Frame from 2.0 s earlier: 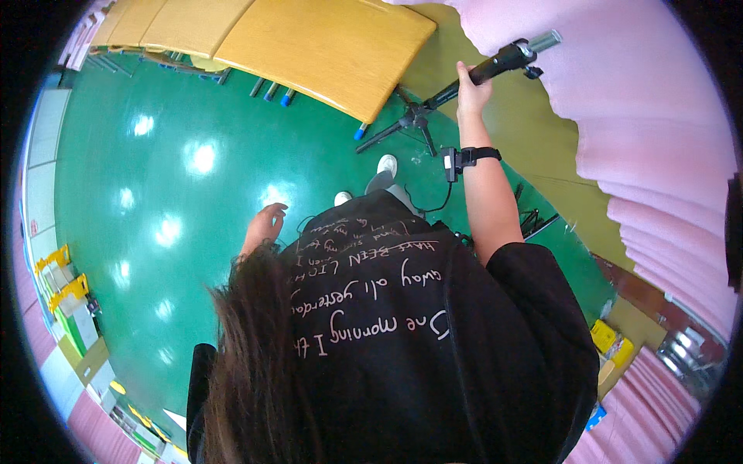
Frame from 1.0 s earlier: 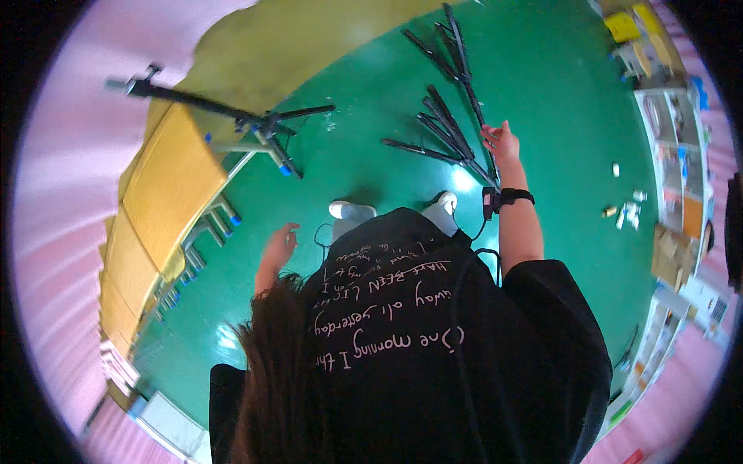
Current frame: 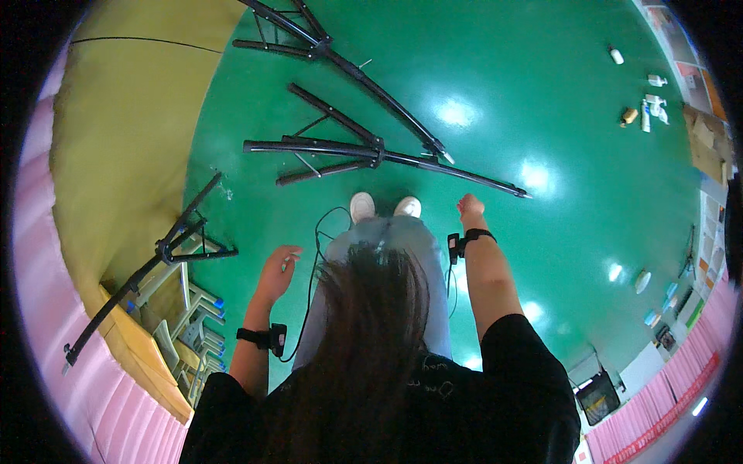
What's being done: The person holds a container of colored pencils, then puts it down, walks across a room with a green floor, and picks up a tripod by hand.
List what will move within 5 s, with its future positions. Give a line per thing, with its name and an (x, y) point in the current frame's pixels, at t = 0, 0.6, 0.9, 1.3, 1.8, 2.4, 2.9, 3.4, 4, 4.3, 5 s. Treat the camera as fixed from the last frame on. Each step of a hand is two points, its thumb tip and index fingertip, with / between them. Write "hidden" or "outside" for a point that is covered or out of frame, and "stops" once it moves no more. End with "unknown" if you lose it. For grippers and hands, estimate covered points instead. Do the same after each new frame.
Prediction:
black tripod stand: (401, 158) (394, 158) (389, 164) (322, 179) (174, 215) (111, 205) (97, 206) (96, 223) (94, 251) stops
left hand: (292, 262)/(299, 253) (299, 224)/(305, 217) (295, 266)/(301, 256) (261, 344)/(262, 333) (210, 361)/(208, 352) (183, 367)/(180, 358) (163, 361)/(161, 353) (158, 359)/(156, 351) (165, 361)/(162, 353) (168, 359)/(165, 351) (160, 351)/(157, 344)
right hand: (465, 195)/(467, 193) (465, 169)/(463, 171) (472, 181)/(469, 182) (399, 191)/(402, 172) (180, 177)/(187, 150) (74, 178)/(74, 169) (60, 179)/(63, 172) (68, 211)/(70, 205) (70, 249)/(73, 244) (73, 247)/(74, 242) (76, 249)/(68, 232)

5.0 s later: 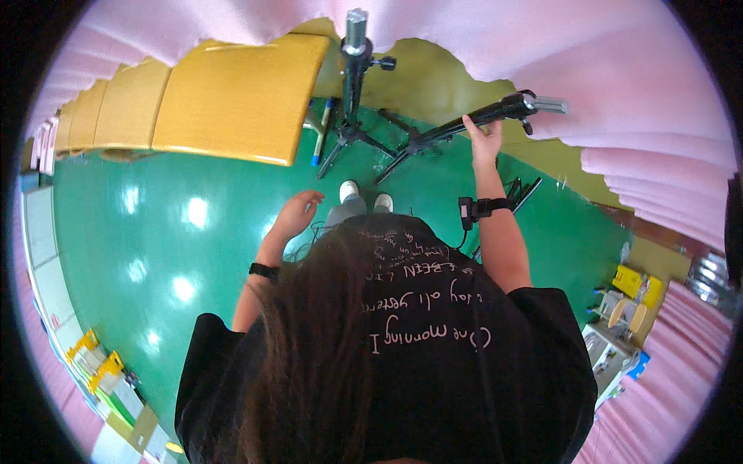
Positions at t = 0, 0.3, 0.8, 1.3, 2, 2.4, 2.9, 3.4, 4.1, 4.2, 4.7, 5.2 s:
black tripod stand: (447, 130) (456, 127) (456, 127) (457, 134) (503, 175) (518, 185) (517, 173) (512, 179) (506, 181) (491, 170) stops
left hand: (314, 205)/(321, 198) (333, 196)/(340, 192) (407, 163)/(412, 151) (485, 90)/(482, 84) (534, 180)/(534, 172) (550, 194)/(552, 187) (558, 179)/(561, 176) (554, 193)/(560, 186) (546, 201)/(551, 184) (532, 194)/(541, 164) (426, 223)/(427, 220) (441, 252)/(441, 250)
right hand: (466, 118)/(484, 109) (483, 168)/(484, 166) (513, 302)/(501, 297) (505, 340)/(502, 334) (517, 306)/(513, 299) (506, 327)/(503, 320) (511, 323)/(508, 316) (511, 320)/(509, 313) (500, 325)/(496, 318) (500, 325)/(497, 317) (506, 329)/(503, 323) (492, 339)/(489, 334)

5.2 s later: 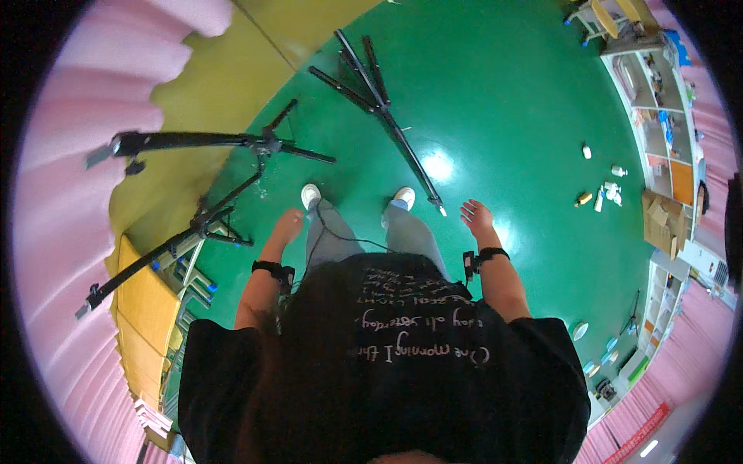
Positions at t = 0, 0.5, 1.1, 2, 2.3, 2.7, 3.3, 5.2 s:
black tripod stand: (390, 122) (390, 122) (387, 121) (420, 58) (371, 35) (312, 31) (290, 33) (301, 36)
left hand: (299, 219)/(302, 215) (357, 203)/(351, 189) (350, 190)/(340, 173) (281, 261)/(282, 257) (307, 269)/(308, 270) (305, 227)/(305, 223) (332, 243)/(332, 243) (310, 262)/(313, 268)
right hand: (473, 202)/(469, 200) (444, 169)/(436, 170) (430, 173)/(427, 170) (466, 21)/(466, 23) outside (303, 19)/(309, 16) (283, 25)/(289, 21) (468, 124)/(468, 123)

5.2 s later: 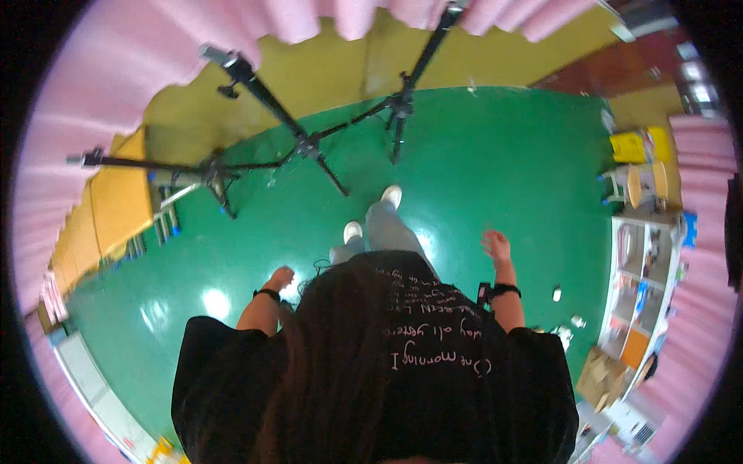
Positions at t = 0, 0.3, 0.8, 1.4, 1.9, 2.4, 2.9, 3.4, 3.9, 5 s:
left hand: (296, 271)/(294, 278) (324, 238)/(322, 244) (454, 257)/(440, 266) (525, 300)/(519, 299) (548, 352)/(545, 350) (559, 369)/(557, 367) (566, 379)/(566, 375) (560, 406)/(560, 403) (559, 415)/(560, 412) (561, 439)/(561, 438)
right hand: (493, 232)/(492, 231) (509, 318)/(506, 315) (489, 399)/(487, 396) (478, 413)/(475, 411) (463, 424)/(462, 423) (525, 422)/(523, 421) (519, 438)/(517, 437) (518, 448)/(517, 447) (523, 454)/(520, 453) outside

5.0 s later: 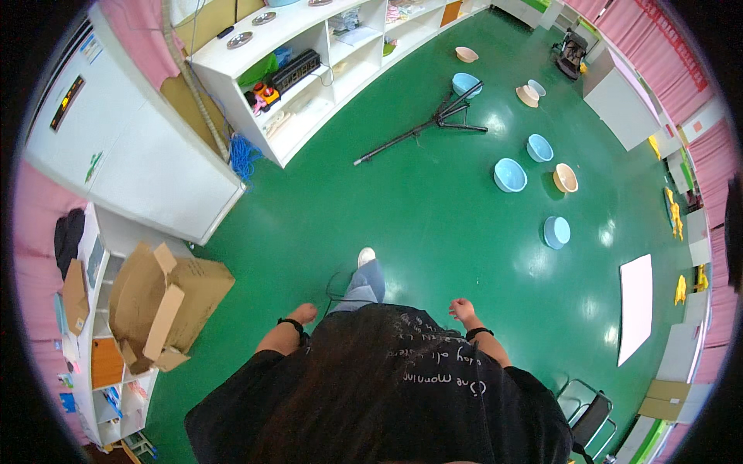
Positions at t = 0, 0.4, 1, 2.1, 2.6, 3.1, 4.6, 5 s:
black tripod stand: (423, 126) (423, 126) (423, 126) (427, 139) (427, 113) (440, 76) (343, 186) (301, 302)
left hand: (315, 310)/(313, 316) (335, 216)/(331, 223) (388, 138)/(385, 145) (383, 132)/(382, 133) (401, 133)/(399, 135) (401, 157)/(403, 161) (483, 266)/(483, 265) (486, 307)/(488, 304)
right hand: (453, 301)/(452, 303) (479, 215)/(476, 218) (484, 125)/(483, 128) (406, 148)/(400, 147) (411, 119)/(412, 116) (432, 67)/(432, 68) (311, 175)/(313, 169) (260, 294)/(263, 289)

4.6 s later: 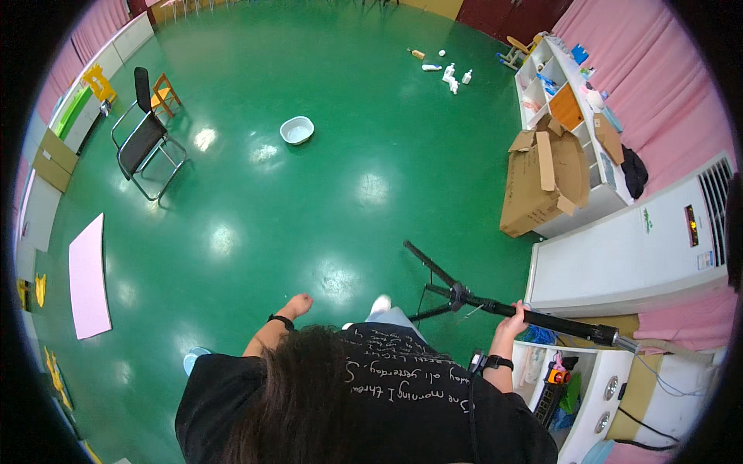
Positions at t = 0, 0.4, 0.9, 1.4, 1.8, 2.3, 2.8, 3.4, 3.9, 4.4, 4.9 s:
black tripod stand: (493, 306) (486, 208) (471, 124) (456, 64) (442, 28) (437, 6) outside outside outside outside outside
left hand: (310, 300)/(307, 303) (295, 258)/(292, 262) (308, 192)/(306, 198) (329, 99)/(328, 103) (340, 66)/(338, 70) (342, 57)/(340, 61) (367, 19)/(364, 23) (370, 14)/(369, 17) outside outside outside
right hand: (520, 301)/(522, 306) (513, 197)/(513, 202) (483, 108)/(485, 112) (468, 53)/(469, 55) (451, 19)/(452, 20) outside outside outside outside outside outside

